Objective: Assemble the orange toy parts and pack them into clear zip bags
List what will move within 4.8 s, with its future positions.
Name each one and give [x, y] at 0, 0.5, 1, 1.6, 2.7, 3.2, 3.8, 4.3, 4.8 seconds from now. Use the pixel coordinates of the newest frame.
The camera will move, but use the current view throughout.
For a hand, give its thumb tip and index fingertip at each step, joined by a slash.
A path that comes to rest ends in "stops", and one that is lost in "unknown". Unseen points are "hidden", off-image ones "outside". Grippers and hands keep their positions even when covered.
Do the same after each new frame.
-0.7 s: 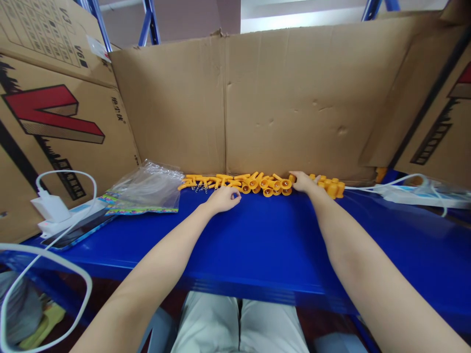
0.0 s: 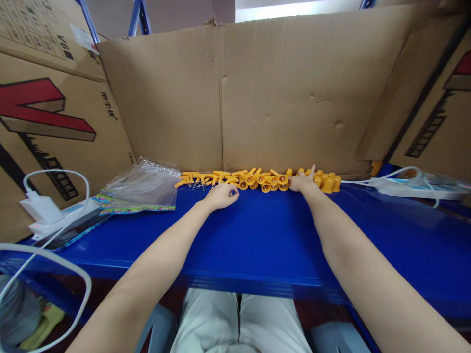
orange bell-shaped plastic sleeve: [291, 182] [295, 158] [278, 157] [252, 188] [252, 189] [253, 189] [251, 187] [261, 188] [262, 192]
orange T-handle corkscrew: hidden hidden hidden hidden [217, 181] [224, 195] [226, 196] [229, 198] [230, 197]
left hand: [237, 196]/[238, 197] [236, 195]/[237, 196] [218, 190]/[221, 182] [220, 192]/[226, 186] [218, 180]/[220, 178] [223, 179]/[224, 177] [229, 192]/[223, 198] [230, 200]/[225, 200] [230, 199]/[227, 199]
right hand: [287, 182]/[284, 181] [296, 169]/[287, 160] [278, 173]/[268, 160] [257, 199]/[247, 192] [253, 200]/[247, 193] [253, 200]/[247, 193] [251, 200]/[244, 194] [264, 194]/[260, 183] [268, 195]/[258, 186]

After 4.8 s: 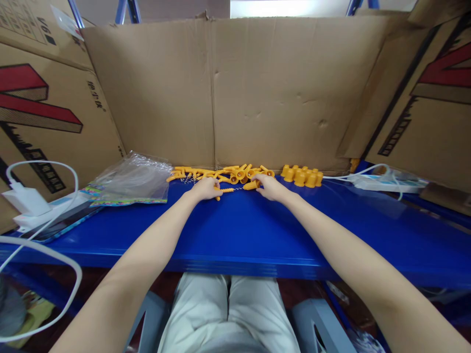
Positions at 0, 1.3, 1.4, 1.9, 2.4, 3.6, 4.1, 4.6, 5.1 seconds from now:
orange bell-shaped plastic sleeve: [251, 185] [244, 183] [245, 182] [244, 181] [242, 180] [242, 181] [246, 154] hidden hidden
orange T-handle corkscrew: [222, 191] [222, 184] [222, 184] [222, 182] [222, 182] [222, 181] [230, 151] [224, 165] [224, 165]
left hand: [221, 193]/[218, 193] [223, 188]/[224, 184] [222, 188]/[224, 184] [223, 187]/[224, 182] [223, 187]/[222, 181] [228, 185]/[223, 182] [218, 178]/[218, 180] [208, 177]/[209, 180] [210, 178]/[211, 181]
right hand: [257, 189]/[248, 181] [249, 178]/[247, 182] [246, 183]/[247, 180] [248, 172]/[252, 188] [246, 184]/[245, 174] [247, 182]/[245, 176] [250, 161]/[245, 150] [235, 169]/[228, 167] [230, 175]/[225, 168]

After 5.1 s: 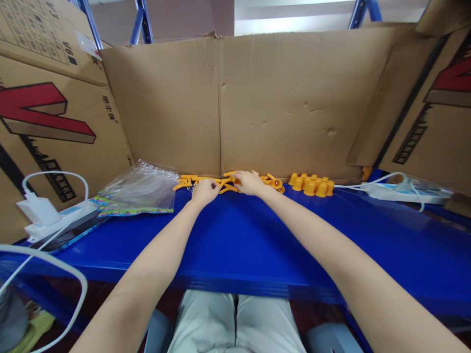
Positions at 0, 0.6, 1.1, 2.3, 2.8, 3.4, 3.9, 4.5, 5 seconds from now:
orange bell-shaped plastic sleeve: [298, 183] [295, 183] [297, 192] [293, 192] [293, 190] [290, 176] [247, 199] [248, 198] [248, 196]
orange T-handle corkscrew: hidden hidden hidden [223, 188] [221, 166] [210, 175] [210, 175] [218, 175] [223, 174]
left hand: [216, 187]/[218, 190] [220, 198]/[222, 191] [220, 195]/[219, 192] [216, 189]/[224, 185] [216, 178]/[217, 171] [217, 171]/[221, 175] [214, 168]/[221, 166] [220, 170]/[227, 167] [230, 168]/[232, 168]
right hand: [237, 184]/[231, 176] [295, 188]/[293, 183] [294, 187]/[295, 184] [290, 192]/[288, 184] [288, 192]/[289, 182] [291, 180]/[291, 174] [246, 202]/[242, 197] [245, 203]/[243, 195] [244, 200]/[241, 193]

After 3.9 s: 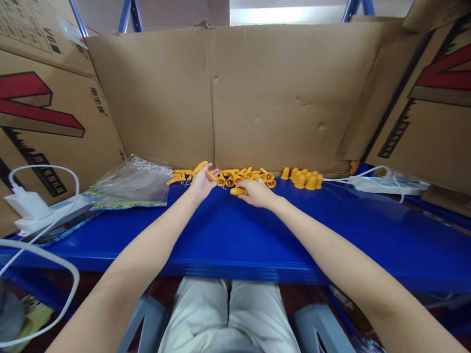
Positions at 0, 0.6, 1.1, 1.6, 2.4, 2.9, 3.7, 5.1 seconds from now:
orange T-handle corkscrew: [202, 169] [210, 169] [215, 168] [221, 174] [222, 186] stops
left hand: [207, 162]/[213, 160] [213, 163]/[219, 161] [222, 161]/[224, 161] [221, 169]/[225, 170] [220, 191]/[223, 188] [218, 192]/[220, 191] [219, 190]/[221, 190] [224, 191]/[220, 189]
right hand: [238, 194]/[234, 190] [238, 195]/[236, 188] [236, 192]/[234, 186] [243, 188]/[241, 180] [245, 191]/[239, 179] [244, 187]/[244, 189] [244, 191]/[241, 178] [241, 182]/[246, 192]

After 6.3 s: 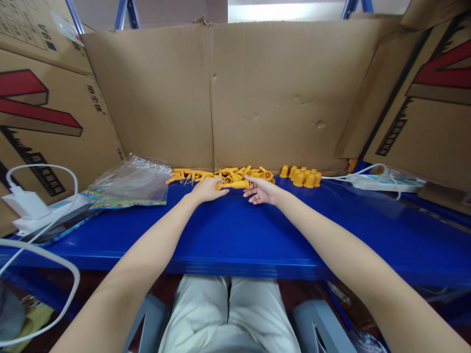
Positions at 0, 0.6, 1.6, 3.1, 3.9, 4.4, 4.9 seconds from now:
orange bell-shaped plastic sleeve: [241, 184] [244, 158] hidden hidden hidden hidden hidden
orange T-handle corkscrew: [222, 186] [227, 161] [233, 167] [240, 166] stops
left hand: [228, 191]/[223, 187] [217, 175]/[215, 156] [210, 188]/[214, 183] [199, 173]/[206, 171] [217, 188]/[221, 177] [212, 178]/[217, 176] [213, 189]/[223, 176]
right hand: [244, 176]/[243, 188] [245, 157]/[247, 155] [230, 178]/[234, 170] [225, 180]/[219, 177] [303, 172]/[299, 167] [292, 179]/[293, 174] unknown

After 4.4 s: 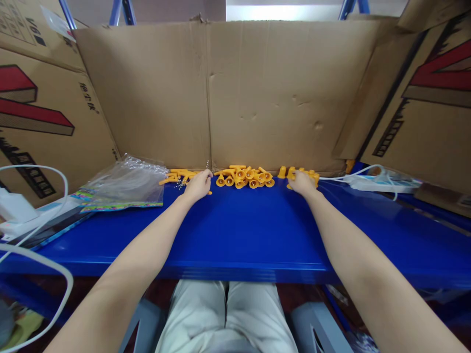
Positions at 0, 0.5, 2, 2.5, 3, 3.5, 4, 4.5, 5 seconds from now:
orange bell-shaped plastic sleeve: [291, 182] hidden [249, 186] [249, 186] [243, 186] [241, 187] [240, 185] stops
left hand: [209, 179]/[214, 177] [210, 190]/[220, 176] [215, 193]/[215, 190] [216, 193]/[216, 192] [219, 191]/[219, 189] [219, 195]/[221, 188] [218, 192]/[219, 186] [220, 192]/[219, 185] [222, 190]/[217, 184]

